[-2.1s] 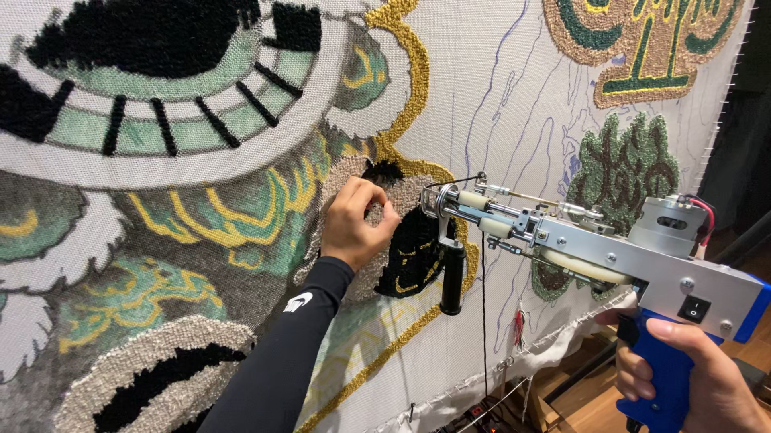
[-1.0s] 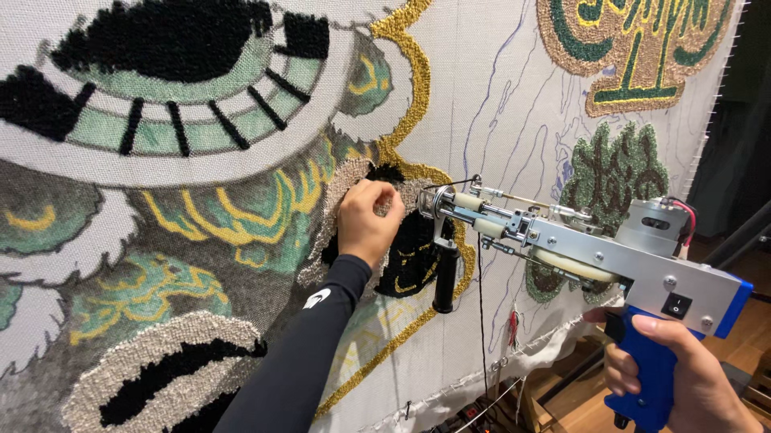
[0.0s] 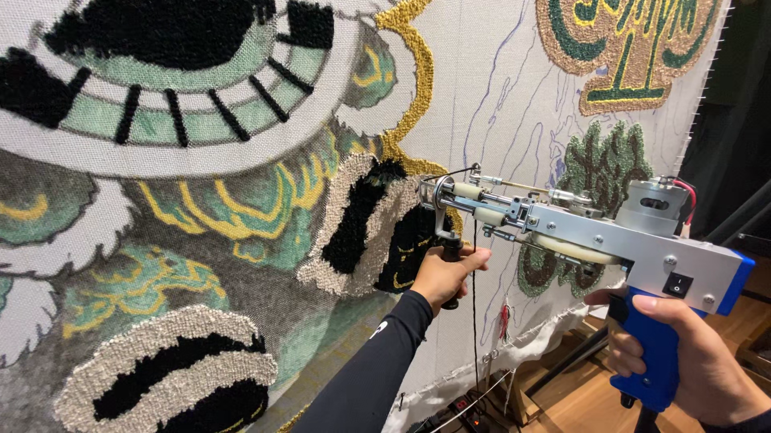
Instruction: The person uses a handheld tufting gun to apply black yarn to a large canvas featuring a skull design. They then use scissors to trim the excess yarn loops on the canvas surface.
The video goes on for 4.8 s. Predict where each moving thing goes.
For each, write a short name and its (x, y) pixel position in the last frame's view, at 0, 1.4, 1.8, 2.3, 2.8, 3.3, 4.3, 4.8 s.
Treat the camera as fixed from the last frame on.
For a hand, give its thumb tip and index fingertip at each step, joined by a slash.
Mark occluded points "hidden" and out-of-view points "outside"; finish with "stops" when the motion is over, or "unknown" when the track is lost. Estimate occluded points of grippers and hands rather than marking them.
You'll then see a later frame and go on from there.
silver and blue tufting gun: (598, 241) (555, 211) (524, 199) (517, 202) (516, 204) (516, 202) (522, 196) (522, 197)
left hand: (485, 255)/(484, 261) (460, 236)/(451, 242) (441, 224)/(437, 231) (433, 217)/(434, 215) (431, 218)/(431, 214) stops
right hand: (638, 299)/(596, 301) (568, 265)/(559, 264) (546, 249)/(545, 225) (550, 251)/(542, 224) (542, 249)/(540, 226) (539, 251)/(541, 232) (533, 253)/(545, 240) (530, 255)/(546, 248)

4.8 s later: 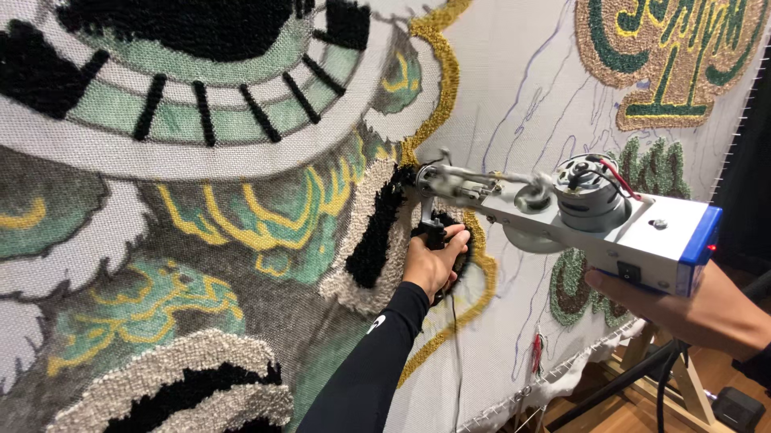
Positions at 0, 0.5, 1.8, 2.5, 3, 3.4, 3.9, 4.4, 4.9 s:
silver and blue tufting gun: (576, 219) (573, 219) (679, 235) (659, 235) (647, 232) (608, 222) (584, 221) (566, 222) (570, 225)
left hand: (464, 236)/(463, 228) (465, 231)/(452, 245) (533, 259)/(533, 266) (521, 271)/(517, 281) (513, 267)/(507, 277) (493, 245)/(489, 252) (485, 236)/(473, 240) stops
right hand: (588, 285)/(605, 278) (585, 287)/(600, 273) (724, 305)/(683, 289) (701, 298)/(669, 285) (687, 297)/(659, 285) (630, 282)/(624, 276) (612, 280)/(614, 252) (614, 285)/(608, 259) (614, 290)/(610, 264)

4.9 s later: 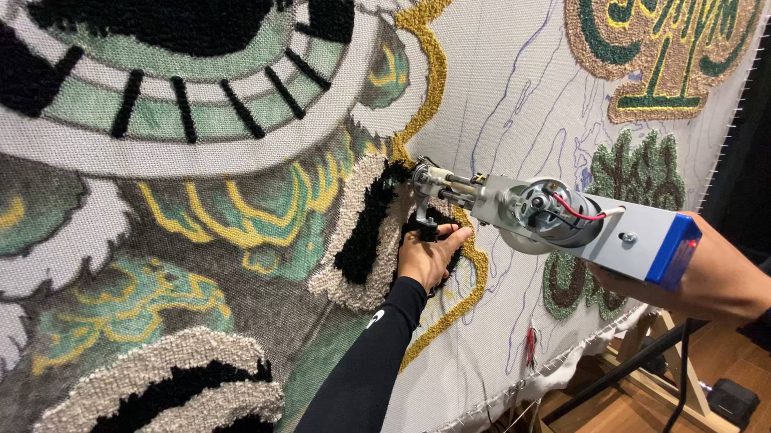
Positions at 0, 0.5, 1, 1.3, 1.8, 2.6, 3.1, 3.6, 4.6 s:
silver and blue tufting gun: (557, 220) (562, 225) (650, 230) (687, 232) (644, 236) (576, 225) (574, 219) (577, 218) (668, 242)
left hand: (469, 231)/(459, 233) (461, 236)/(456, 228) (495, 255)/(505, 261) (519, 260)/(517, 268) (504, 259)/(502, 259) (469, 234)/(465, 235) (470, 236)/(461, 236) (469, 236)/(458, 237) (505, 255)/(503, 259)
right hand: (599, 286)/(596, 259) (591, 283)/(598, 258) (680, 305)/(661, 284) (709, 308)/(678, 282) (674, 303)/(649, 278) (610, 291)/(608, 244) (608, 291)/(605, 267) (603, 286)/(609, 272) (739, 300)/(650, 301)

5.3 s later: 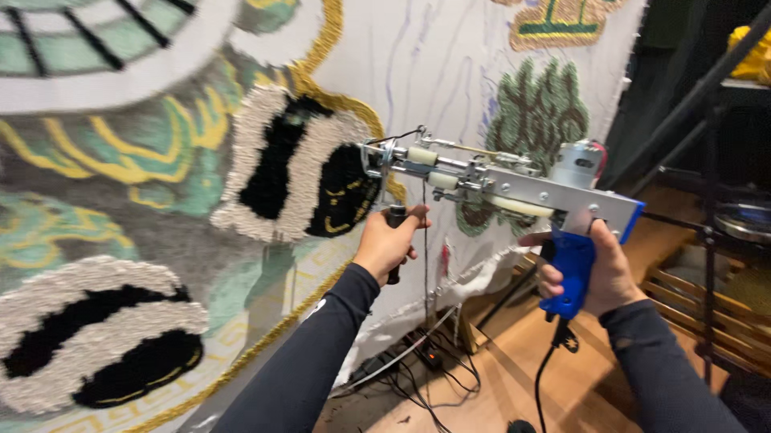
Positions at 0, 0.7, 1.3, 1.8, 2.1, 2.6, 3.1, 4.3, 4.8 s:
silver and blue tufting gun: (536, 196) (431, 202) (402, 235) (387, 235) (384, 230) (387, 231) (390, 228) (440, 240) (440, 240)
black yarn ball: (520, 428) (520, 428) (520, 428) (520, 428) (520, 428) (399, 334) (435, 285) (455, 301) hidden
small metal scissors: hidden (248, 252) (248, 252) (248, 252) (248, 252) (248, 252) (248, 252) (248, 252) (360, 208)
left hand: (422, 210)/(424, 213) (390, 225)/(388, 236) (398, 254)/(391, 256) (394, 253)/(388, 257) (394, 247)/(388, 252) (398, 252)/(391, 254) (402, 253)/(395, 254) (349, 231)/(347, 227) (374, 226)/(373, 223)
right hand: (603, 223)/(531, 229) (477, 212)/(460, 222) (436, 231)/(422, 245) (425, 226)/(407, 241) (425, 225)/(406, 239) (401, 328)/(402, 304) (437, 291)/(446, 275) (355, 266)/(360, 260) (397, 263)/(396, 272)

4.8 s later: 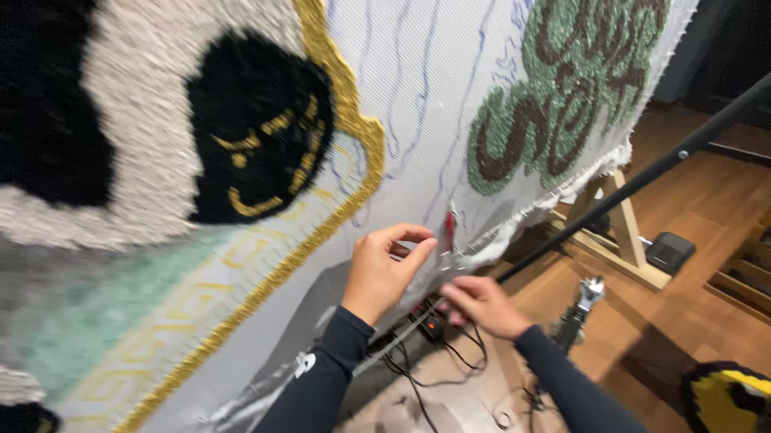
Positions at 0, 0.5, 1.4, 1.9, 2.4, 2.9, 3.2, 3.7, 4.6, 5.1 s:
small metal scissors: (447, 274) (494, 199) (500, 194) (490, 198) (487, 209) (480, 212) (471, 218) (482, 220) (473, 222) (476, 225)
left hand: (431, 242)/(428, 235) (440, 245)/(438, 230) (420, 243)/(407, 205) (422, 236)/(408, 192) (420, 229)/(417, 191) stops
right hand: (448, 288)/(444, 299) (493, 203)/(468, 207) (470, 205)/(463, 199) (463, 209)/(455, 204) (458, 215)/(453, 205) (444, 214)/(438, 207) (436, 217)/(433, 206) (447, 214)/(441, 209) stops

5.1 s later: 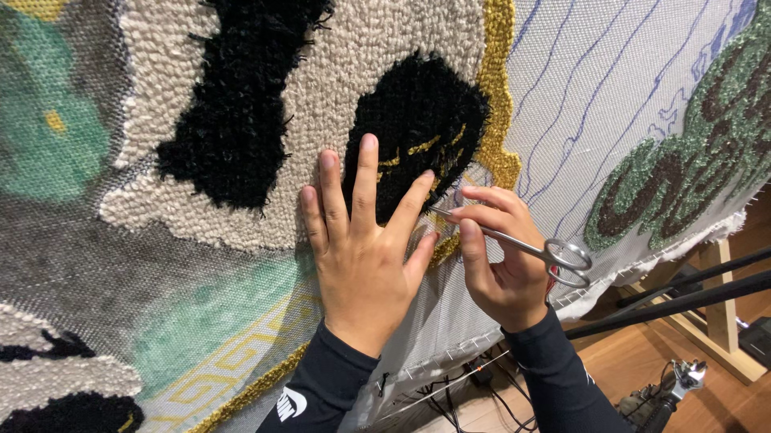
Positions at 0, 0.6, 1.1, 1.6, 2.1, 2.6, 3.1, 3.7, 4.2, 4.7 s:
left hand: (435, 233)/(429, 176) (435, 233)/(429, 176) (437, 235)/(428, 178) (437, 232)/(431, 177) (437, 235)/(431, 179) (436, 236)/(430, 181) (435, 236)/(429, 180) (432, 238)/(428, 179) (434, 234)/(430, 181) (422, 243)/(419, 233)
right hand: (464, 220)/(458, 213) (464, 219)/(456, 213) (477, 216)/(468, 209) (464, 216)/(457, 209) (469, 219)/(459, 214) (471, 219)/(462, 213) (466, 219)/(457, 211) (461, 222)/(454, 212) (470, 221)/(462, 213) (482, 221)/(472, 212)

